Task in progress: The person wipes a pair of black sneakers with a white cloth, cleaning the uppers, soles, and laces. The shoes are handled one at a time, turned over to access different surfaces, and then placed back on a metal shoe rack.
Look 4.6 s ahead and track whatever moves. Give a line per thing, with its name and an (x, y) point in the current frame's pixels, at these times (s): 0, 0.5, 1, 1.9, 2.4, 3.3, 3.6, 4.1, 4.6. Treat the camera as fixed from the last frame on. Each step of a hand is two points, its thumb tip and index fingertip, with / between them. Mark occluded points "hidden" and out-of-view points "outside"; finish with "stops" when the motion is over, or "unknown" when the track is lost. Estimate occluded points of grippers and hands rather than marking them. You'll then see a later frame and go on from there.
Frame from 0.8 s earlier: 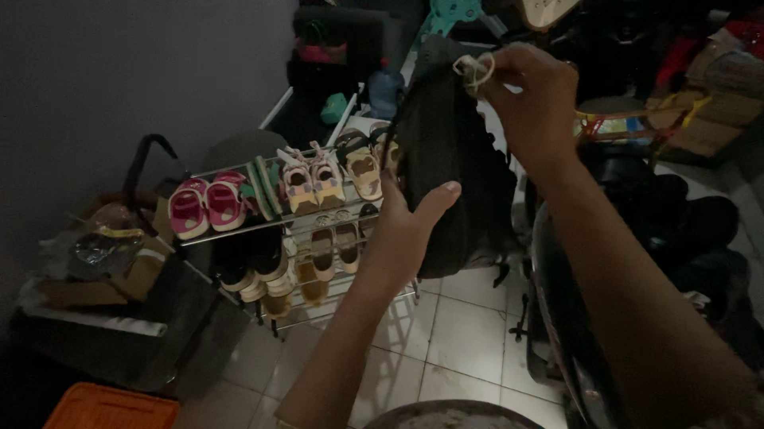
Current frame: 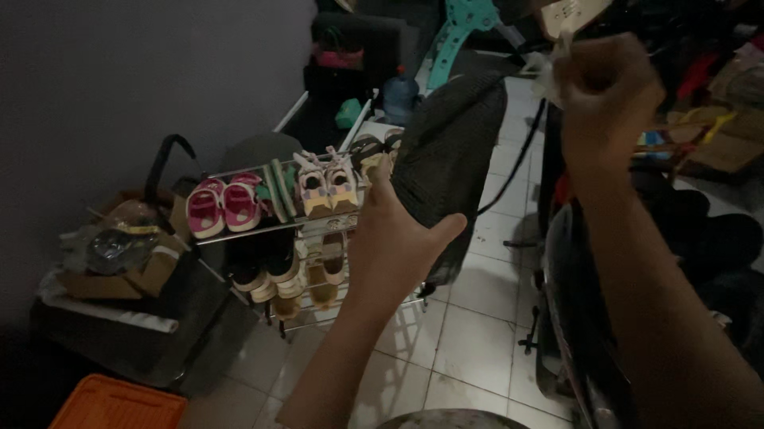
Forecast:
black sneaker: (446, 167) (457, 175) (455, 184) (465, 164) (455, 171) (461, 185) (455, 189) (441, 193) (444, 202)
small white cloth: (553, 69) (528, 115) (468, 124) (559, 113) (550, 147) (544, 88) (492, 83) (457, 112) (421, 138)
left hand: (458, 222)/(375, 156) (448, 243)/(385, 144) (445, 258)/(399, 159) (434, 241)/(386, 142) (432, 245)/(381, 148) (452, 233)/(406, 192) (447, 222)/(410, 194) (430, 229)/(402, 199) (408, 222)/(420, 213)
right hand: (548, 63)/(552, 68) (528, 123)/(524, 122) (483, 146)/(465, 138) (548, 113)/(545, 105) (547, 142)/(543, 124) (555, 87)/(565, 65) (505, 97)/(487, 81) (483, 118)/(473, 111) (464, 125)/(438, 127)

